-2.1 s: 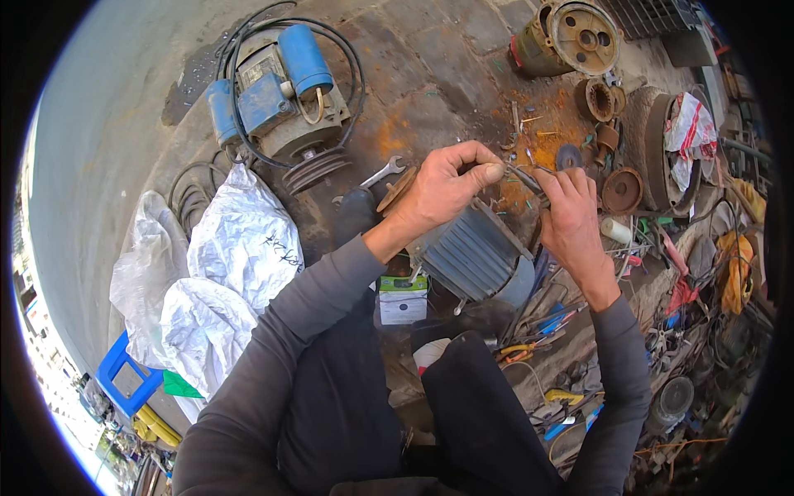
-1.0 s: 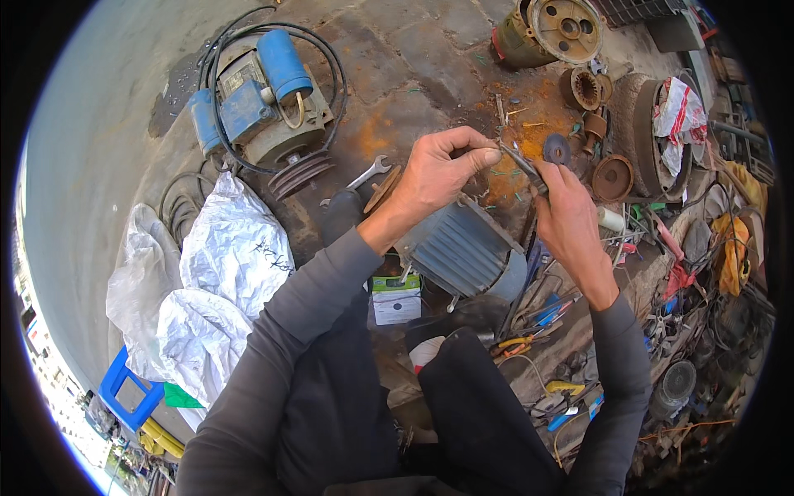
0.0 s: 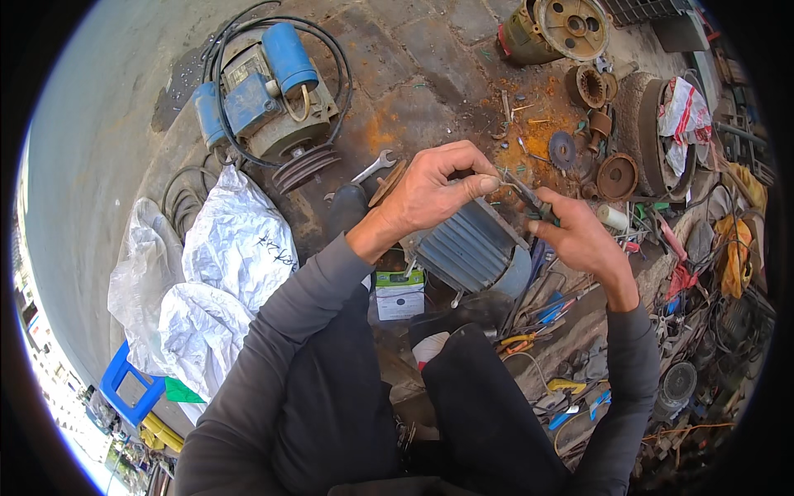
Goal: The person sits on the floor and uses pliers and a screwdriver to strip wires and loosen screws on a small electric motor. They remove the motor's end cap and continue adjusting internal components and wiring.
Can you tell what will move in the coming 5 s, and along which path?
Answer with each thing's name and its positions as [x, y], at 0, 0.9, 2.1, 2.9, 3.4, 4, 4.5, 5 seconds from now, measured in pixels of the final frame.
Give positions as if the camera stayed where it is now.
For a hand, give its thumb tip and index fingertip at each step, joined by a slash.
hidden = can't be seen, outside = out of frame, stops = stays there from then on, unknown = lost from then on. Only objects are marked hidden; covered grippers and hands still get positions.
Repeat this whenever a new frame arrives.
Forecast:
green-handled pliers: [533, 205] [501, 207] [541, 291] [519, 295] [499, 303] [500, 307] [504, 282] [482, 242]
thin pale wire: [502, 182] [488, 167] [540, 251] [505, 277] [479, 284] [494, 282] [490, 241] [465, 207]
left hand: [495, 185]/[489, 180] [483, 173]/[478, 165] [522, 262]/[519, 258] [489, 279]/[493, 272] [462, 287]/[472, 283] [479, 283]/[481, 274] [481, 255]/[483, 244] [459, 211]/[462, 222]
right hand: [530, 227]/[524, 205] [486, 225]/[475, 210] [524, 301]/[525, 310] [507, 314]/[503, 310] [493, 326]/[492, 317] [479, 322]/[479, 321] [487, 298]/[485, 288] [468, 264]/[464, 251]

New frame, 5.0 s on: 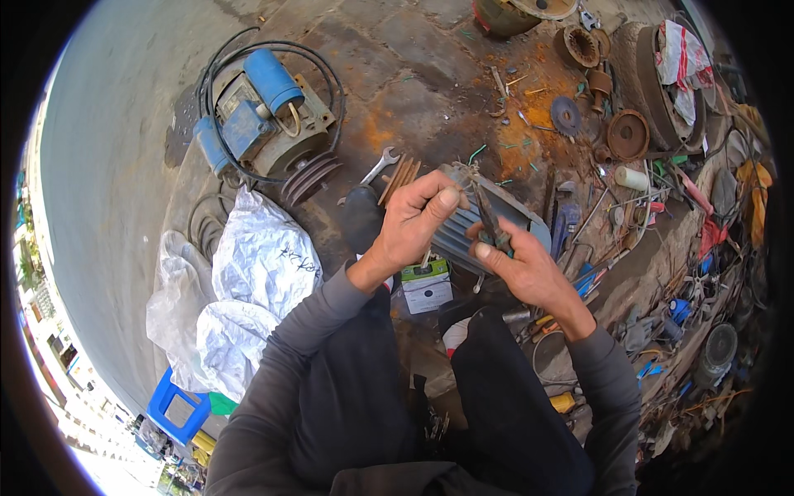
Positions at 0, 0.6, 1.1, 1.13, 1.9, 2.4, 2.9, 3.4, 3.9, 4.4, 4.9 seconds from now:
green-handled pliers: [490, 223] [484, 219] [505, 206] [510, 204] [551, 197] [579, 207] [562, 249] hidden hidden hidden hidden
thin pale wire: [463, 190] [456, 186] [473, 179] [480, 178] [516, 170] [443, 191] [463, 208] [494, 174] [491, 125] [593, 102] [667, 254]
left hand: [455, 195]/[464, 206] [447, 192]/[455, 207] [476, 193]/[481, 199] [481, 193]/[485, 198] [513, 183]/[516, 173] [438, 199]/[442, 187] [455, 253]/[467, 244] [448, 209]/[448, 204] [469, 199]/[469, 185] [456, 202]/[461, 183] [461, 203]/[468, 187]
right hand: [478, 247]/[474, 235] [469, 244]/[463, 229] [502, 223]/[508, 209] [510, 220]/[516, 206] [549, 216]/[557, 200] [574, 218]/[582, 218] [552, 257]/[561, 259] [546, 199]/[545, 196] [483, 148]/[481, 157] [578, 116]/[574, 121] [657, 255]/[653, 257]

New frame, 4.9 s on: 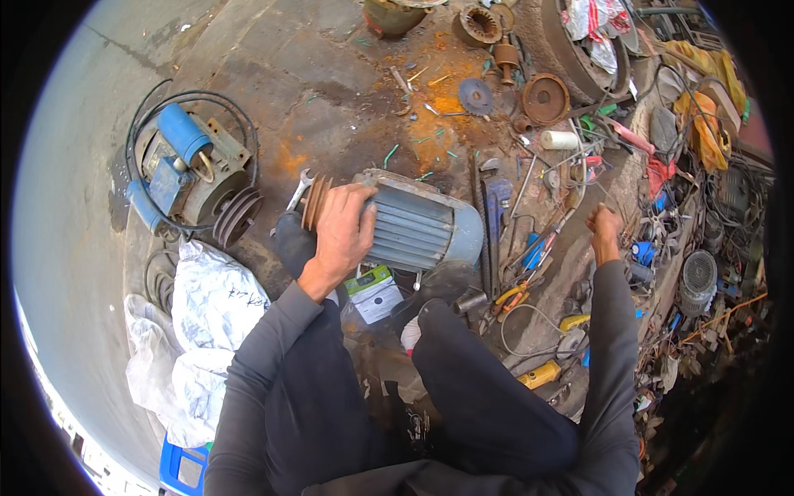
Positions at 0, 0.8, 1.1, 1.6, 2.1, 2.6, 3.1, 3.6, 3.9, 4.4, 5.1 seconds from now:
gray ribbed electric motor with rusty pulley: [412, 224] [393, 220] [391, 220] [398, 221] [394, 223] [404, 224] [398, 225] stops
orange and black screwdriver: hidden hidden hidden hidden hidden hidden hidden hidden hidden [565, 255] [541, 196]
yellow-handled cutters: [512, 298] [512, 298] [512, 298] [512, 298] [512, 298] [512, 298] [504, 290] [503, 292] [533, 277] [536, 249] [536, 249]
left hand: [369, 208]/[372, 191] [316, 193]/[306, 182] [317, 190]/[309, 178] [317, 188]/[311, 176] [309, 194]/[303, 183] [403, 219]/[415, 187] [416, 231]/[433, 196] [415, 232]/[433, 197] [419, 234]/[434, 198] [425, 236]/[439, 199] [436, 246]/[441, 198]
right hand: [595, 199]/[591, 202] [415, 207]/[427, 182] [395, 180]/[414, 175] [400, 178]/[416, 172] [413, 151]/[412, 164] [485, 240]/[480, 242] [499, 295]/[500, 295] [492, 302]/[507, 307] [540, 304]/[542, 311] [574, 258]/[579, 260] [605, 159]/[581, 173]

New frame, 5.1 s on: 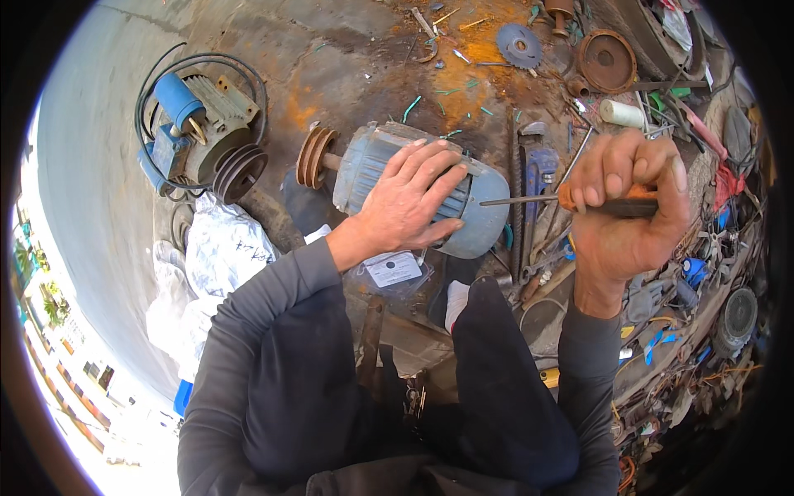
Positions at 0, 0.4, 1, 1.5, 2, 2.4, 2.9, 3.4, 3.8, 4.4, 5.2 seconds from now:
orange and black screwdriver: [583, 198] [564, 184] [561, 183] [547, 176] [548, 188] [541, 180] [547, 179] [552, 185] [551, 181] [566, 180] [554, 171]
left hand: [456, 224]/[466, 168] [455, 224]/[467, 169] [455, 224]/[466, 168] [458, 225]/[467, 169] [457, 224]/[469, 168] [456, 224]/[468, 171] [476, 206]/[476, 193] [478, 205]/[477, 194] [479, 204]/[478, 191] [473, 200]/[484, 193] [485, 204]/[486, 188]
right hand: [687, 168]/[648, 178] [653, 139]/[617, 161] [656, 137]/[618, 165] [643, 124]/[602, 122] [639, 143]/[607, 144] [634, 133]/[589, 120] [592, 136]/[581, 122] [591, 169]/[589, 141] [599, 180]/[598, 154] [610, 158]/[602, 129] [601, 153]/[599, 120]

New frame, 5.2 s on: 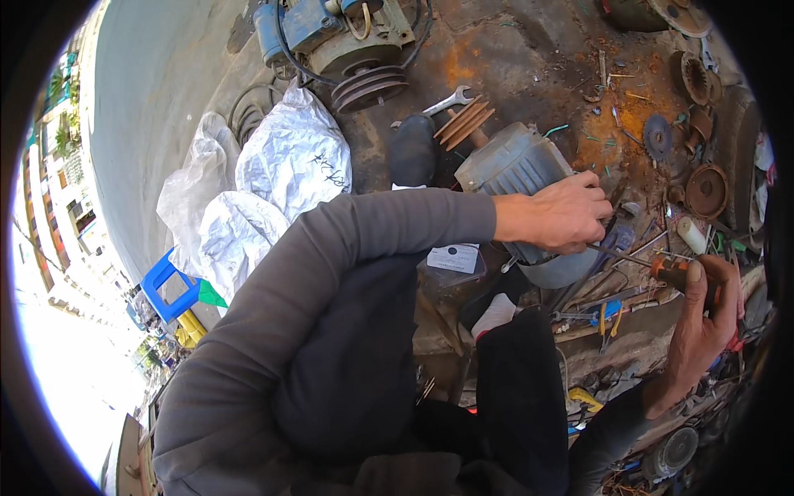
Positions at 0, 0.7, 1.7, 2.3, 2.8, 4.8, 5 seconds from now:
orange and black screwdriver: [661, 267] [663, 280] [651, 296] [672, 311] [622, 263] [575, 298] [575, 298]
left hand: [580, 250]/[588, 238] [579, 254]/[588, 239] [578, 255]/[585, 241] [589, 122]/[584, 107] [515, 71]/[510, 61] [466, 107]/[480, 99] [463, 105]/[472, 103]
right hand: [696, 276]/[706, 255] [693, 284]/[703, 266] [712, 355]/[707, 320] [734, 345]/[728, 337] [636, 255]/[631, 260] [557, 253]/[541, 236] [562, 250]/[549, 230]

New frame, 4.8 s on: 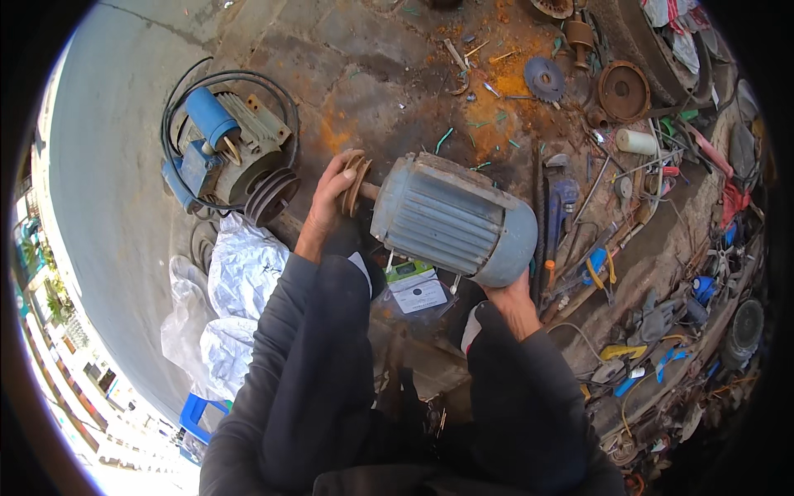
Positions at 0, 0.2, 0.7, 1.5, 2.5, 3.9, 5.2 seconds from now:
gray ribbed electric motor with rusty pulley: [449, 219] [449, 217] [469, 205] [463, 146] [465, 150] [483, 150] [473, 150]
orange and black screwdriver: [548, 275] [548, 275] [548, 275] [548, 275] [548, 275] [552, 268] [629, 172]
left hand: [348, 171]/[364, 153] [348, 169]/[360, 161] [353, 175]/[371, 188] [347, 121]/[365, 137] [347, 119]/[368, 136] [428, 169]/[422, 139] [430, 173]/[425, 140]
right hand: [512, 242]/[490, 236] [513, 238]/[492, 227] [551, 221]/[520, 220] [547, 100]/[550, 97] [544, 105]/[532, 96] [546, 270]/[558, 262] [730, 182]/[694, 187]

